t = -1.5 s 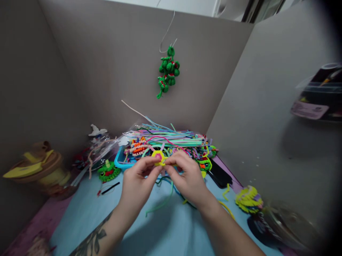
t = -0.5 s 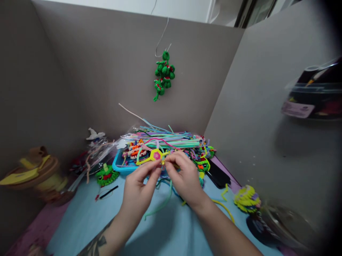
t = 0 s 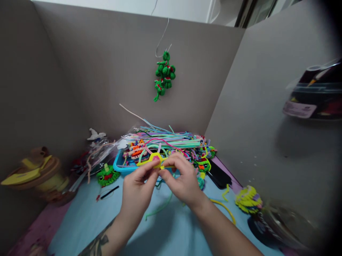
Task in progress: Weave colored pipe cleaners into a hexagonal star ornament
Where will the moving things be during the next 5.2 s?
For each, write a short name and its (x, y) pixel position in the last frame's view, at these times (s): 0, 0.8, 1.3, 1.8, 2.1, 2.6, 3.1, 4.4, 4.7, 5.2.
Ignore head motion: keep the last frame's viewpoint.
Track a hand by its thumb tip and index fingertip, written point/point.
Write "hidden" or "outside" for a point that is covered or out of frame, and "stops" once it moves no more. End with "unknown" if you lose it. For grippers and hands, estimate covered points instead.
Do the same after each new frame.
yellow and pink pipe cleaner ornament: (156, 159) (158, 162) (158, 161) (158, 160) (157, 161) (154, 161) (156, 161) (157, 164) (159, 167) (157, 162)
left hand: (159, 169)/(159, 162) (161, 172)/(162, 164) (163, 169)/(161, 162) (161, 167)/(160, 160) (161, 166)/(160, 160) (158, 169)/(158, 162) (157, 165)/(158, 162) (157, 169)/(151, 164) (159, 169)/(152, 165) (160, 168)/(151, 162)
right hand: (161, 169)/(163, 169) (169, 169)/(165, 174) (168, 167)/(165, 170) (167, 168)/(161, 167) (165, 168)/(160, 166) (166, 171)/(157, 168) (167, 168)/(160, 166) (167, 174)/(157, 176) (169, 176)/(157, 179) (167, 171)/(161, 172)

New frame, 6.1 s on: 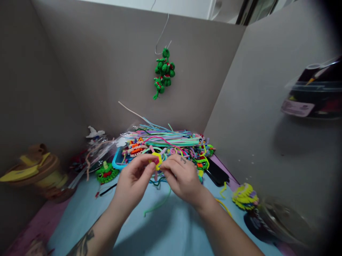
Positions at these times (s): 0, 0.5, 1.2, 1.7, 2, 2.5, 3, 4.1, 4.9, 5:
yellow and pink pipe cleaner ornament: (157, 161) (156, 161) (156, 161) (156, 161) (155, 161) (122, 147) (137, 150) (158, 158) (130, 144) (122, 143)
left hand: (156, 165)/(157, 159) (156, 168)/(159, 164) (158, 171)/(159, 163) (158, 172)/(160, 165) (157, 170)/(158, 163) (126, 153)/(123, 146) (140, 155)/(138, 148) (153, 170)/(161, 166) (133, 150)/(127, 144) (126, 147)/(118, 141)
right hand: (164, 168)/(160, 170) (163, 166)/(162, 167) (164, 166)/(162, 169) (164, 167)/(163, 173) (163, 166)/(160, 168) (174, 157)/(170, 157) (178, 148)/(177, 151) (163, 160)/(165, 158) (146, 194)/(149, 180) (149, 216)/(148, 204)

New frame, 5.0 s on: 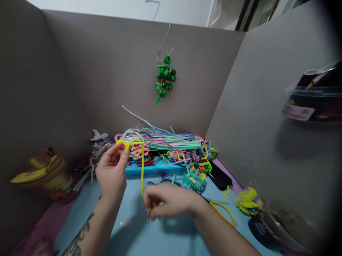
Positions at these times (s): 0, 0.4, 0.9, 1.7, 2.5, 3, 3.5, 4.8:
yellow and pink pipe cleaner ornament: (126, 146) (139, 151) (157, 161) (160, 163) (159, 165) (156, 162) (159, 161) (155, 162)
left hand: (130, 150)/(122, 144) (143, 155)/(140, 150) (159, 171)/(158, 163) (162, 174)/(162, 167) (159, 177)/(165, 171) (158, 170)/(159, 164) (159, 175)/(164, 172) (158, 172)/(160, 169)
right hand: (152, 219)/(151, 207) (162, 172)/(164, 173) (168, 166)/(169, 169) (170, 167)/(168, 168) (167, 168)/(166, 175) (164, 169)/(163, 171) (163, 169)/(163, 175) (160, 167)/(165, 166)

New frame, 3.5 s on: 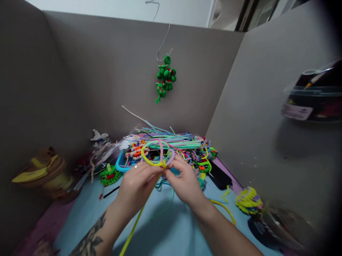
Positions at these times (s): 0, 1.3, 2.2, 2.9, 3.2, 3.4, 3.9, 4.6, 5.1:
yellow and pink pipe cleaner ornament: (159, 160) (155, 161) (159, 161) (161, 168) (166, 161) (165, 162) (163, 165) (161, 165) (160, 206)
left hand: (159, 174)/(163, 171) (158, 171)/(160, 169) (158, 172)/(160, 171) (155, 172)/(155, 169) (153, 167)/(151, 165) (159, 172)/(156, 161) (159, 173)/(157, 164) (157, 175)/(161, 167) (157, 217)/(159, 212)
right hand: (163, 169)/(163, 174) (160, 167)/(165, 166) (163, 167)/(167, 172) (166, 166)/(170, 172) (172, 159)/(172, 165) (171, 160)/(171, 166) (167, 162)/(170, 168) (177, 159)/(175, 152) (181, 197)/(172, 191)

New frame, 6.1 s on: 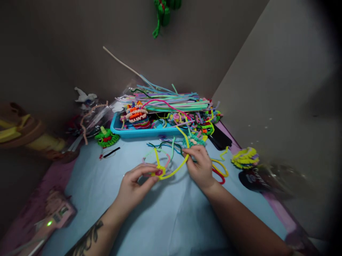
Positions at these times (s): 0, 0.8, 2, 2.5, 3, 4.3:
yellow and pink pipe cleaner ornament: (160, 170) (156, 165) (157, 166) (115, 147) (156, 163) (163, 172)
left hand: (157, 177)/(158, 171) (150, 172)/(153, 167) (152, 173)/(147, 168) (117, 153)/(107, 149) (153, 170)/(148, 162) (161, 177)/(157, 174)
right hand: (188, 154)/(182, 151) (185, 165)/(183, 163) (159, 172)/(159, 173) (168, 222)/(172, 219) (173, 169)/(172, 165) (164, 171)/(169, 176)

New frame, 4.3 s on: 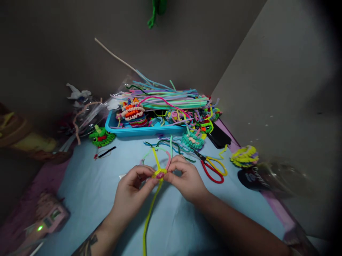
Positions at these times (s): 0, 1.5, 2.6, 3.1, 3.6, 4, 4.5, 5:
yellow and pink pipe cleaner ornament: (160, 173) (155, 164) (155, 166) (159, 164) (155, 168) (158, 170) stops
left hand: (157, 178)/(154, 175) (155, 173)/(150, 158) (154, 175)/(157, 168) (154, 175)/(154, 164) (152, 170)/(147, 161) (156, 173)/(154, 165) stops
right hand: (161, 172)/(166, 177) (161, 176)/(153, 176) (160, 168)/(160, 169) (164, 165)/(168, 171) (165, 169)/(165, 165) (164, 173)/(159, 173) (164, 178)/(157, 179) (164, 176)/(156, 178)

